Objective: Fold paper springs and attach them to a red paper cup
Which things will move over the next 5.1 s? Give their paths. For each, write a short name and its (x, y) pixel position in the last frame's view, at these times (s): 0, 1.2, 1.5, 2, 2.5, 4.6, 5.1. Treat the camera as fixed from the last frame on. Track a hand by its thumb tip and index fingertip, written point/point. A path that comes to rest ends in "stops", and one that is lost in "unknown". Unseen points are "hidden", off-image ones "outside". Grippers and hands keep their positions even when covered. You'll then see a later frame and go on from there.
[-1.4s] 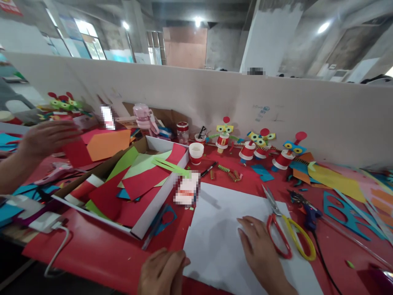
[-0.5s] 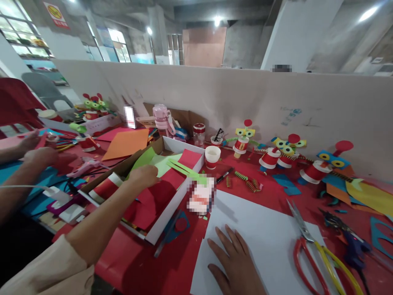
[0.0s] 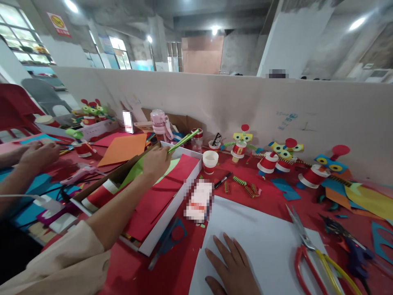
green paper strips: (183, 141) (201, 126) (196, 135) stops
pile of red and green paper sheets: (150, 190) (150, 190) (150, 190) (151, 189) hidden (134, 186) (136, 175)
left hand: (172, 154)/(171, 154) (210, 142)/(210, 141) (183, 177)/(182, 170) (172, 188)/(174, 174) unknown

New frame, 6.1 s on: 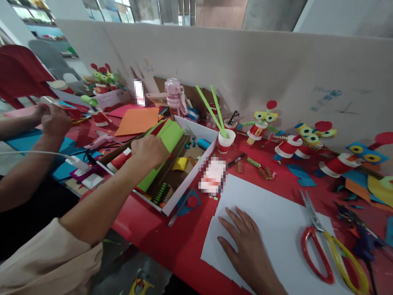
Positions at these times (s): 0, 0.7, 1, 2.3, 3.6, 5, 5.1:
green paper strips: (214, 111) (214, 111) (214, 111) (214, 109) (196, 145) stops
pile of red and green paper sheets: (150, 152) (162, 158) stops
brown cardboard square: hidden (251, 221) (289, 267) (273, 237) stops
red paper cup: (226, 139) (226, 139) (226, 139) (226, 139) (225, 139) (278, 251) (279, 251)
left hand: (163, 151)/(158, 149) (227, 213)/(233, 195) (251, 243)/(254, 223) (243, 191)/(253, 189) (244, 195)/(251, 195) (287, 259)/(314, 251) (289, 273)/(317, 257)
right hand: (223, 236)/(219, 218) (283, 224)/(268, 216) (309, 252)/(297, 238) (225, 131)/(227, 131) (230, 141)/(231, 141) (322, 266)/(317, 250) (322, 265)/(315, 248)

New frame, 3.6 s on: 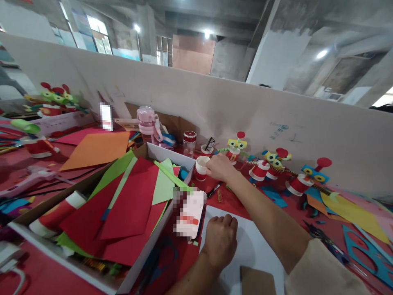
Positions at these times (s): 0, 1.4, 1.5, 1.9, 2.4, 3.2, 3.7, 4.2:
red paper cup: (202, 167) outside outside outside outside (255, 258) (252, 244) (251, 246)
black pen: (214, 191) (214, 191) (214, 191) (214, 191) (214, 191) (279, 266) (272, 247) (266, 249)
left hand: (226, 233)/(234, 230) outside outside (229, 241)/(237, 240) (225, 242)/(231, 240) (245, 279)/(250, 229) (242, 267)/(245, 217) (243, 267)/(242, 213)
right hand: (207, 170)/(208, 170) outside/(303, 287) outside/(302, 286) (239, 204)/(233, 203) (221, 182)/(216, 182) (266, 279)/(271, 257) (261, 257)/(264, 243) (259, 261)/(258, 245)

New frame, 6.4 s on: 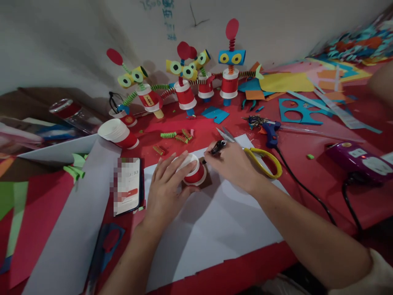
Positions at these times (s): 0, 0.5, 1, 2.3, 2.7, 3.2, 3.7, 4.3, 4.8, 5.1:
black pen: (215, 150) (221, 188) (195, 223) (206, 213) (229, 154) (200, 157) (197, 154) (154, 164) (154, 169) (159, 157)
left hand: (198, 185)/(195, 164) (191, 197)/(196, 164) (186, 197)/(195, 164) (183, 194)/(195, 164) (188, 180)/(195, 164) (183, 179)/(193, 164) (206, 174)/(197, 157) (204, 170)/(198, 158) (203, 170)/(196, 158) (199, 171)/(193, 158)
right hand: (209, 152)/(211, 162) (211, 184)/(209, 189) (192, 215)/(187, 211) (198, 209)/(192, 206) (212, 154)/(205, 148) (191, 162)/(182, 161) (190, 156)/(181, 153) (154, 185)/(161, 183) (155, 185)/(161, 183) (158, 170)/(165, 169)

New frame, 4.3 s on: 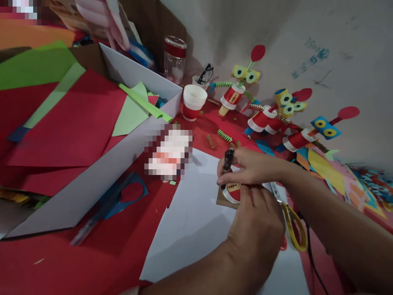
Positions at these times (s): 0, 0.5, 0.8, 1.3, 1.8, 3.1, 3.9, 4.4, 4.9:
red paper cup: (233, 189) (233, 189) (233, 189) (233, 189) (233, 189) (227, 154) (230, 130) (225, 175) (225, 175)
black pen: (228, 162) (221, 165) (229, 157) (246, 158) (279, 177) outside (261, 276) (257, 272) (262, 251)
left hand: (271, 205)/(264, 188) (273, 206)/(264, 187) (270, 204)/(262, 185) (269, 204)/(262, 188) (264, 207)/(260, 190) (231, 155)/(230, 156) (216, 141)/(221, 142) (208, 135)/(215, 133) (229, 168)/(241, 147)
right hand: (220, 183)/(221, 183) (217, 181)/(220, 182) (223, 169)/(224, 171) (236, 162)/(236, 163) (256, 175)/(253, 179) (257, 286)/(255, 278) (263, 279)/(257, 251) (260, 275)/(254, 248) (267, 258)/(255, 230)

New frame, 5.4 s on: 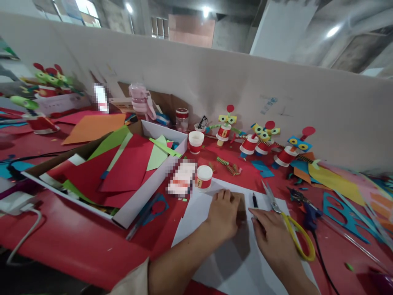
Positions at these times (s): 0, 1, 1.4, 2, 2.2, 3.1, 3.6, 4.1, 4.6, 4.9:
brown cardboard square: (239, 206) (261, 189) (266, 188) (241, 184) (230, 175) (217, 172) (228, 177) (217, 163) (225, 175) (224, 175)
red paper cup: (204, 177) (206, 175) (225, 178) (253, 183) stops
black pen: (255, 205) (262, 221) stops
scissors with red and yellow handles: (281, 216) (281, 216) (281, 216) (281, 216) (281, 216) (293, 188) (303, 196) (252, 205) (251, 206) (249, 207)
left hand: (243, 223)/(239, 199) (215, 174)/(212, 162) (226, 186)/(229, 166) (246, 192)/(241, 192) (238, 182)/(231, 179) (219, 173)/(217, 171) (226, 177)/(228, 176) (224, 171)/(218, 170) (228, 179)/(221, 179) (228, 179)/(222, 179)
right hand: (256, 219)/(247, 208) (277, 191)/(273, 189) (281, 190)/(280, 190) (273, 195)/(265, 193) (284, 221)/(283, 211) (280, 189)/(274, 182) (289, 197)/(283, 185) (249, 203)/(240, 200) (255, 205)/(235, 204) (259, 204)/(236, 206)

